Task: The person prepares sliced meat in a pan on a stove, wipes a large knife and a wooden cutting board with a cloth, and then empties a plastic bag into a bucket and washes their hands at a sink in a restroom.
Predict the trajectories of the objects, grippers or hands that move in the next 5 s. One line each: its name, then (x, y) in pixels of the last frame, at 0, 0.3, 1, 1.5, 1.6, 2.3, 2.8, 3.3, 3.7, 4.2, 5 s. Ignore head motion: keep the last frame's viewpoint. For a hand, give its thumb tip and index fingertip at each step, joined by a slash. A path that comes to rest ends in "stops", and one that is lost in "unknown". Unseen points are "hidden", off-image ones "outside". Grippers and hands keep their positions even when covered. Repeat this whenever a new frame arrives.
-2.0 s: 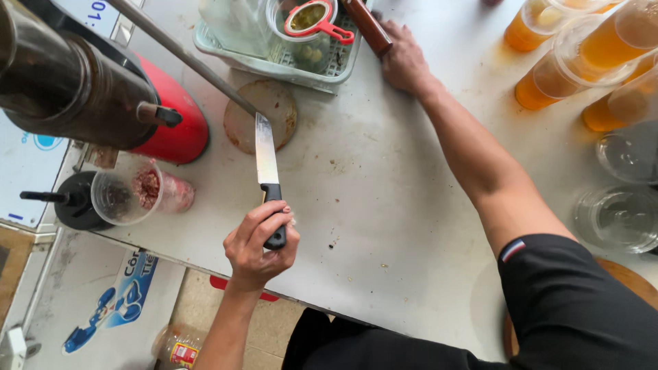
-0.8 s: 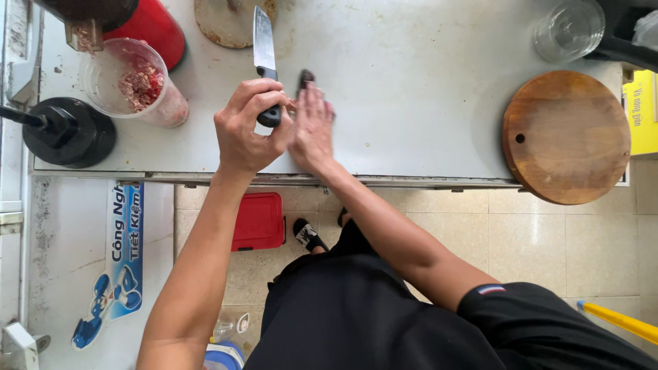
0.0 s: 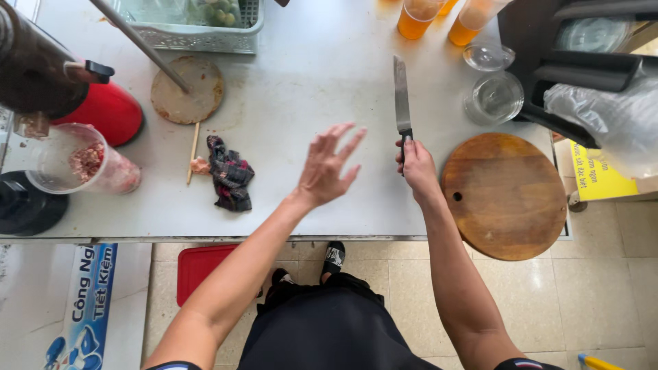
black-handled knife: (403, 115) (424, 101) stops
dark wiping cloth: (230, 177) (230, 177) (230, 177) (230, 177) (230, 177) (280, 127) (210, 96) (221, 62) (183, 134) (135, 65) (245, 148)
wooden chopstick: (192, 152) (192, 152) (192, 152) (192, 152) (192, 152) (173, 114) (154, 134) (151, 134) (141, 132) (142, 136) (157, 122)
metal rod with round disc base: (187, 89) (187, 89) (309, 95) (341, 106) stops
left hand: (356, 165)/(358, 127) (190, 82)/(153, 75) (293, 55)/(292, 52) (320, 88)/(316, 75) (256, 92)/(257, 91) (171, 143)/(173, 141) (158, 167)/(162, 163) (158, 165)/(159, 162) (150, 162)/(151, 160) (150, 165)/(152, 163) (162, 152)/(160, 147)
right hand: (406, 140)/(397, 145) (421, 135)/(436, 118) (361, 144)/(362, 131) (260, 179)/(254, 162) (235, 183)/(232, 159) (282, 125)/(281, 102) (203, 123)/(206, 91) (227, 72)/(213, 49) (187, 140)/(159, 132) (151, 74)/(130, 58) (247, 141)/(229, 126)

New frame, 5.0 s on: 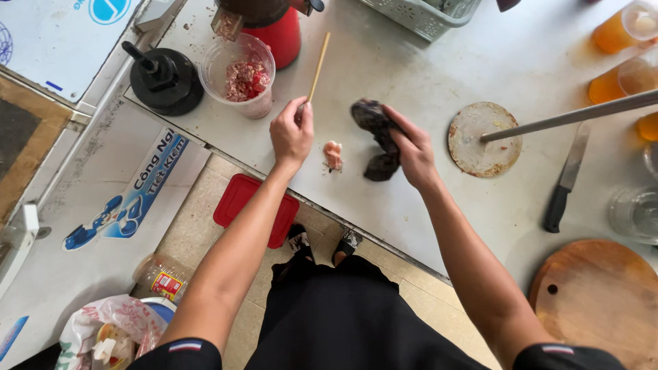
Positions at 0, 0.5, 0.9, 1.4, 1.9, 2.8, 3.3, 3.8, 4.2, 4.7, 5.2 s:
dark wiping cloth: (378, 136) (434, 188) (319, 126) (307, 103) (306, 163) (167, 275) outside outside outside outside outside
wooden chopstick: (318, 72) (346, 49) (321, 52) stops
small pink scrap: (333, 155) (333, 155) (333, 155) (333, 155) (333, 155) (208, 246) outside hidden hidden hidden hidden
left hand: (309, 103)/(308, 97) (336, 62)/(342, 45) (282, 121)/(276, 94) (247, 175)/(222, 155) (262, 189)/(239, 170) (185, 261)/(168, 243) outside outside outside outside outside
right hand: (392, 136)/(384, 112) (424, 209)/(441, 189) (322, 147)/(330, 126) (324, 118)/(313, 96) (321, 149)/(298, 136) (186, 239)/(164, 222) outside/(27, 368) outside outside outside outside

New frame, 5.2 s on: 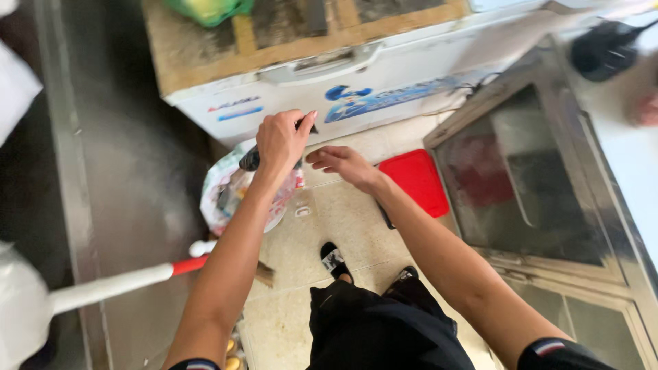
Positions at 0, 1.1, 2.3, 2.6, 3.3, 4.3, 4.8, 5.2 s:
dark wiping cloth: (253, 159) outside outside hidden hidden hidden hidden hidden
metal rod with round disc base: outside outside (545, 164) (334, 149) (238, 103) (249, 54) (275, 129) (329, 257)
green plastic bag with yellowish contents: (209, 8) (209, 8) (209, 8) (209, 8) outside outside outside outside
left hand: (316, 114)/(303, 127) outside (537, 146)/(519, 97) (323, 82)/(309, 67) (177, 67)/(179, 65) (181, 3)/(182, 3) (208, 95)/(208, 91) (259, 291)/(255, 274)
right hand: (323, 156)/(312, 156) outside (603, 104)/(610, 63) (321, 97)/(296, 58) outside outside outside outside

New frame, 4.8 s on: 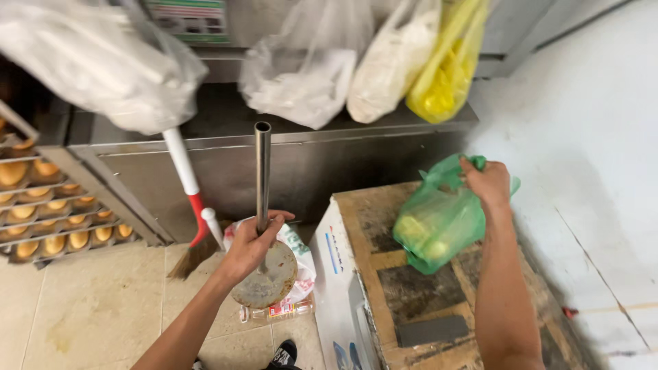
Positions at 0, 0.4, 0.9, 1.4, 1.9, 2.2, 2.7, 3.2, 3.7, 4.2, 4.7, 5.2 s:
metal rod with round disc base: (263, 272) (105, 338) outside outside hidden outside outside outside outside outside outside outside
green plastic bag with yellowish contents: (444, 218) (383, 242) outside outside outside outside outside outside outside outside outside outside
left hand: (281, 218)/(291, 218) (104, 251)/(128, 249) outside outside unknown
right hand: (463, 158)/(467, 168) (409, 163)/(414, 172) outside outside outside outside outside outside outside outside outside outside

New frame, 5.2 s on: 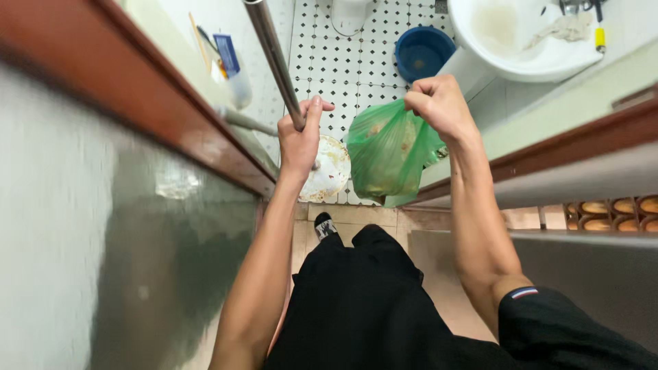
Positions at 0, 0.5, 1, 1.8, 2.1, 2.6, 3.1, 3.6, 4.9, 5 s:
metal rod with round disc base: (320, 168) (310, 52) outside outside outside outside outside outside (440, 18) (441, 14)
green plastic bag with yellowish contents: (389, 152) (388, 40) outside outside outside outside outside outside stops
left hand: (317, 101)/(330, 110) outside outside outside outside outside outside outside (448, 29)/(443, 35) (450, 26)/(446, 32)
right hand: (409, 102)/(415, 114) outside outside outside outside outside outside outside unknown

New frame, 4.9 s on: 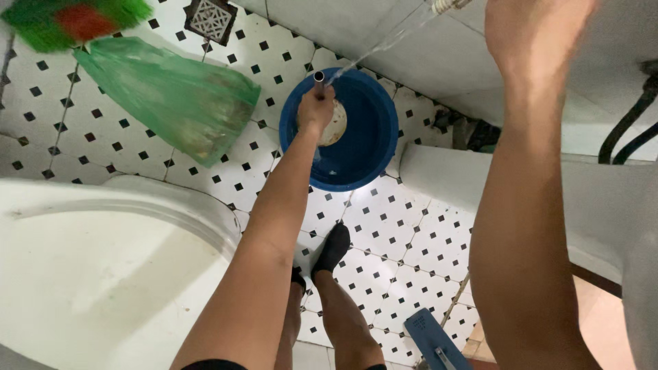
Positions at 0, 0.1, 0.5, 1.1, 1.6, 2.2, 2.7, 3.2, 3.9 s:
metal rod with round disc base: (326, 120) (322, 118) (313, 118) (305, 93) (319, 87) (323, 82) stops
blue plastic basin: (339, 129) (339, 129) (337, 126) (323, 106) stops
left hand: (329, 87)/(328, 93) (328, 82)/(329, 88) (318, 95)/(320, 91) (335, 67)/(334, 71) (373, 47)/(367, 51) (373, 22)/(400, 28) (403, 20)/(438, 36) (417, 15)/(418, 34) (382, 80)/(400, 52)

